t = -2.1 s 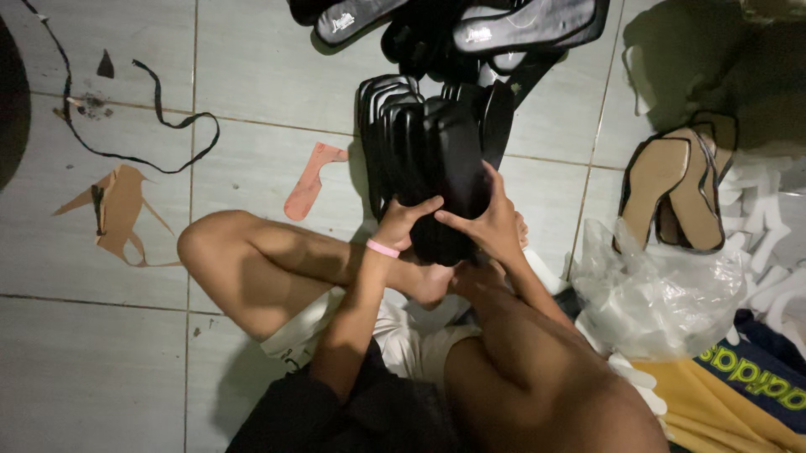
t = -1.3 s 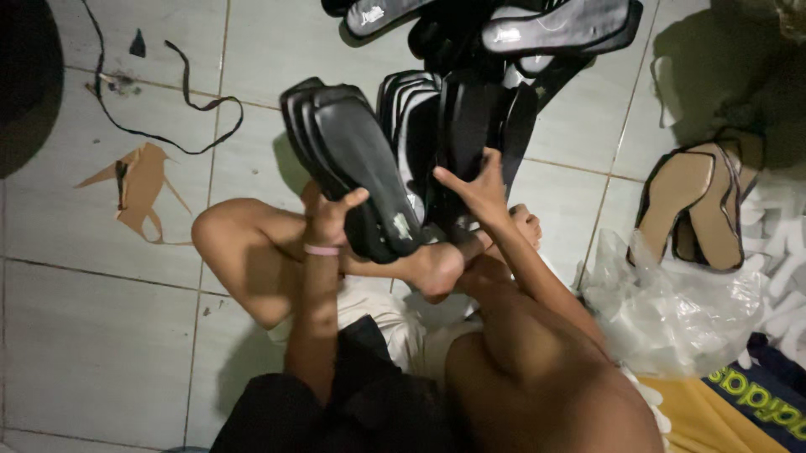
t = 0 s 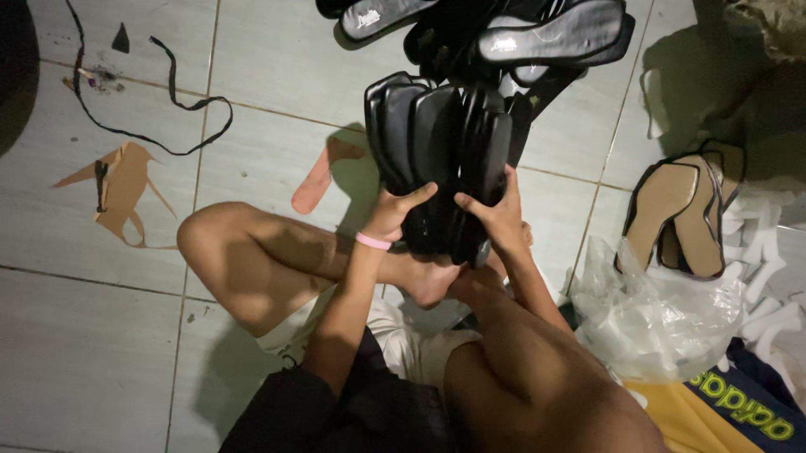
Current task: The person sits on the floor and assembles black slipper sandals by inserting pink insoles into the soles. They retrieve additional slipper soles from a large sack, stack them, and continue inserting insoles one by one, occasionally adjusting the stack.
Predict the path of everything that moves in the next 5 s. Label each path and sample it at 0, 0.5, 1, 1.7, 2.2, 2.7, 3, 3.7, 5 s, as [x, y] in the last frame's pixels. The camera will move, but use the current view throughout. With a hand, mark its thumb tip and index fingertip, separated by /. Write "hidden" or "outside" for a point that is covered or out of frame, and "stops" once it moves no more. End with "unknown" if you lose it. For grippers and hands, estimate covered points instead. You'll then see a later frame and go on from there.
stack of black slipper soles: [413, 164] [368, 155] [433, 171] [432, 174] [395, 155] [401, 158] [457, 171] [406, 143] [422, 147]
stack of black slipper soles: [481, 170] [496, 159] [501, 131] [501, 131] [500, 172] [490, 174] [472, 171] [436, 166] hidden
bunch of tan-backed black soles: [680, 211] [680, 211] [680, 211] [680, 211] [680, 211] [680, 211] [680, 211] [656, 201] [471, 173]
left hand: [431, 188]/[428, 164] [378, 174]/[377, 161] [430, 193]/[430, 170] [414, 178]/[422, 174] [413, 168]/[405, 163] [420, 186]/[367, 145] [466, 211]/[417, 158] [400, 178]/[357, 120] [464, 206]/[476, 193]
right hand: [460, 196]/[492, 163] [528, 155]/[520, 154] [479, 175]/[487, 164] [468, 187]/[464, 173] [508, 192]/[510, 180] [505, 181]/[511, 179] [478, 195]/[479, 187] [621, 221]/[698, 226] [490, 222]/[517, 172]

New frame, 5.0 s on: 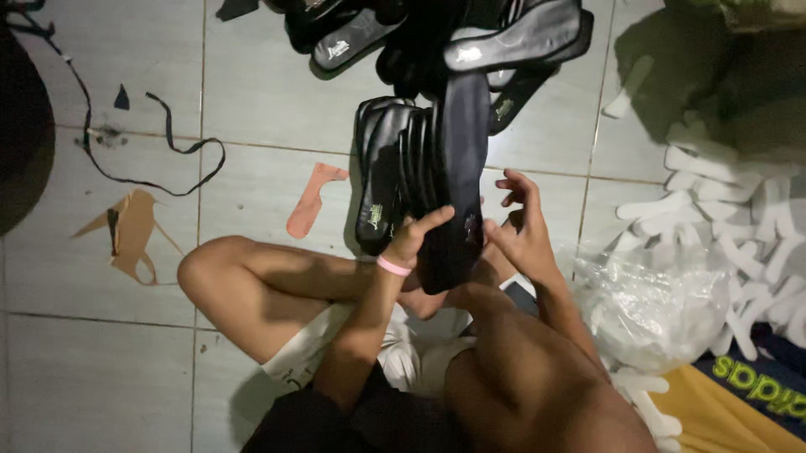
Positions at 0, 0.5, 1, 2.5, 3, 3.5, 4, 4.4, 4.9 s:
stack of black slipper soles: [380, 170] [380, 170] [380, 170] [380, 170] [380, 170] [380, 170] [396, 175] [396, 172] [391, 167]
stack of black slipper soles: hidden hidden [462, 170] [482, 142] [464, 172] [460, 173] [472, 178] [463, 175] [475, 189]
bunch of tan-backed black soles: [447, 182] [448, 190] [348, 184] [417, 199] [379, 201] [323, 203] hidden hidden hidden
left hand: [452, 215]/[464, 200] [433, 230]/[435, 210] [362, 220]/[368, 205] [416, 209]/[418, 189] [384, 201]/[389, 189] [362, 214]/[335, 185] [412, 186]/[367, 153] [430, 198]/[368, 149] [415, 192]/[356, 152]
right hand: [478, 228]/[501, 175] [481, 195]/[486, 178] [440, 180]/[457, 149] [453, 208]/[457, 189] [479, 176]/[482, 186] [460, 170]/[473, 146] [478, 180]/[506, 158] [484, 179]/[510, 154] [531, 202]/[555, 182]

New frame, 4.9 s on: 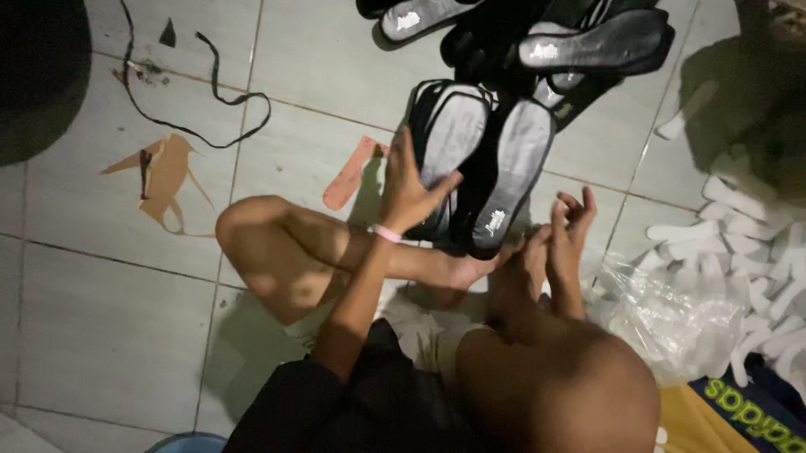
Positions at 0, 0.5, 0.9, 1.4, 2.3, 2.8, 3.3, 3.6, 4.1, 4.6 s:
pink insole-shaped template: [349, 174] [349, 174] [349, 174] [349, 174] [349, 174] [349, 174] [348, 164] [255, 129] [233, 137] [233, 137]
stack of black slipper soles: [447, 154] [456, 157] [467, 153] [428, 142] [403, 204] [407, 216] [430, 179] [373, 134] [339, 162] [379, 169]
left hand: [450, 179]/[399, 129] [460, 162]/[420, 134] [482, 146]/[440, 132] [470, 158]/[396, 95] [409, 227]/[411, 179] [416, 238]/[419, 176] [387, 196]/[374, 150] [296, 140]/[274, 114] [341, 96]/[339, 64] [421, 221]/[399, 128]
right hand: [561, 206]/[587, 190] [653, 270]/[668, 256] outside [712, 443]/[731, 437] [427, 195]/[417, 172] [418, 219]/[420, 186] [424, 187]/[437, 155] [367, 189]/[425, 106] [343, 206]/[379, 112] [345, 202]/[385, 132]

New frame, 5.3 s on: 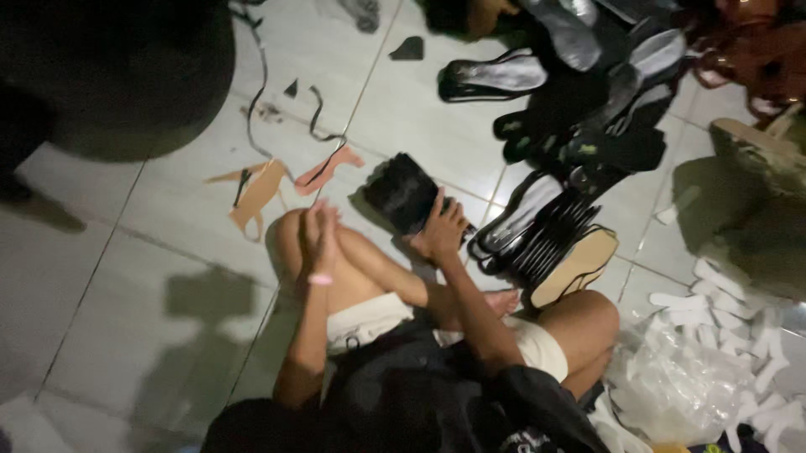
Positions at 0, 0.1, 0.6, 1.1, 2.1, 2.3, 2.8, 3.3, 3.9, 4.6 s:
pink insole-shaped template: [325, 170] [325, 170] [336, 160] [314, 146] [457, 218] [455, 222] [449, 220] stops
stack of black slipper soles: [411, 199] [411, 199] [453, 205] stops
long black strap: [258, 148] [258, 148] [258, 148] [269, 121] [350, 170] stops
left hand: [328, 199]/[325, 186] [339, 192]/[332, 180] [317, 162]/[313, 153] [321, 144]/[308, 146] [397, 247]/[397, 202] [431, 268]/[444, 218] [434, 265]/[446, 226] [433, 268]/[443, 227] [446, 246]/[440, 223] [442, 246]/[455, 196]
right hand: [394, 237]/[445, 177] [395, 235]/[448, 175] [441, 203]/[427, 207] [447, 207]/[480, 193] [460, 234]/[467, 228] [457, 242]/[469, 227] [449, 256]/[459, 217] [448, 257]/[456, 220] [464, 245]/[496, 213] [480, 287]/[476, 265]

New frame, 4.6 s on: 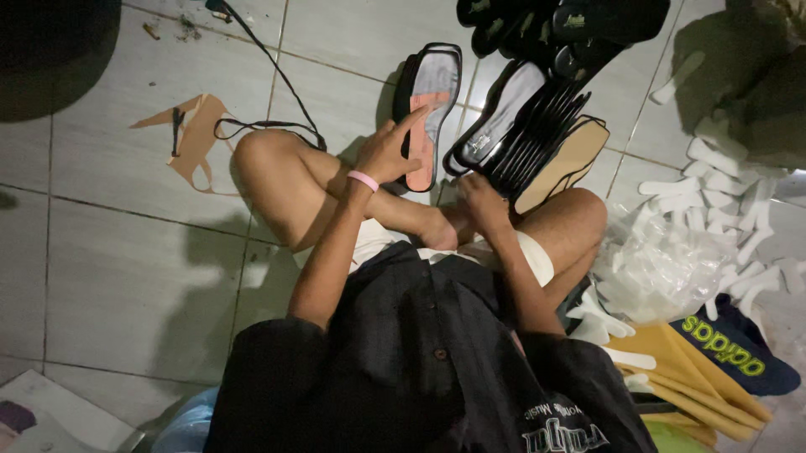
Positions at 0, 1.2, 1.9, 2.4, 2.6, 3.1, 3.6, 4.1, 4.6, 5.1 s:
pink insole-shaped template: [422, 138] [423, 139] [417, 127] [388, 116] [336, 99] [375, 99] [422, 135] stops
single black slipper sole: [431, 116] [431, 116] [431, 116] [393, 102] [339, 85] [309, 110] stops
left hand: [419, 164]/[425, 105] [421, 165]/[424, 107] [418, 164]/[423, 106] [409, 143]/[385, 110] [363, 131]/[336, 102] [393, 134]/[380, 103] [405, 187]/[412, 138] [401, 188]/[413, 152] [411, 165]/[420, 114] [415, 166]/[424, 108]
right hand: [464, 202]/[458, 180] [480, 119]/[472, 113] [441, 158]/[432, 143] [498, 151]/[491, 145] [503, 158]/[494, 153] [510, 158]/[500, 157] [423, 179]/[431, 131] [418, 182]/[426, 132] [486, 120]/[478, 116] [449, 128]/[442, 111]

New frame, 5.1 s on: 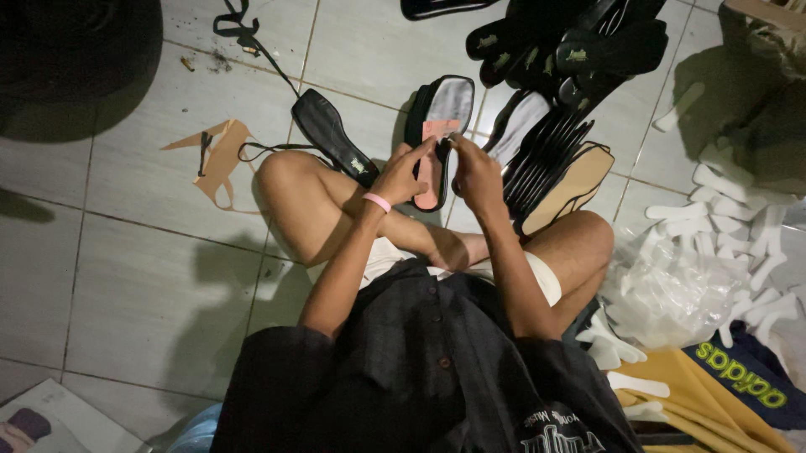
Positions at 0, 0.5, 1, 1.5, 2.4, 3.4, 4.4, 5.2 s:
pink insole-shaped template: [432, 164] [422, 142] [421, 140] [431, 160] [431, 163] [433, 147] [420, 137] [431, 157]
single black slipper sole: [443, 136] [439, 129] [359, 112] stops
single black slipper sole: hidden hidden [442, 138] [442, 138] [442, 138] [442, 135] [335, 113] [335, 113]
left hand: [425, 187]/[435, 134] [430, 171]/[411, 143] [431, 166]/[412, 141] [418, 211]/[423, 162] [424, 192]/[423, 161] [444, 175]/[429, 132] [434, 168]/[423, 141] [420, 207]/[427, 172]
right hand: [458, 152]/[452, 137] [503, 164]/[495, 158] [505, 170]/[497, 169] [436, 200]/[440, 156] [455, 172]/[459, 148] [493, 167]/[485, 160] [500, 165]/[492, 167] [434, 195]/[437, 152]

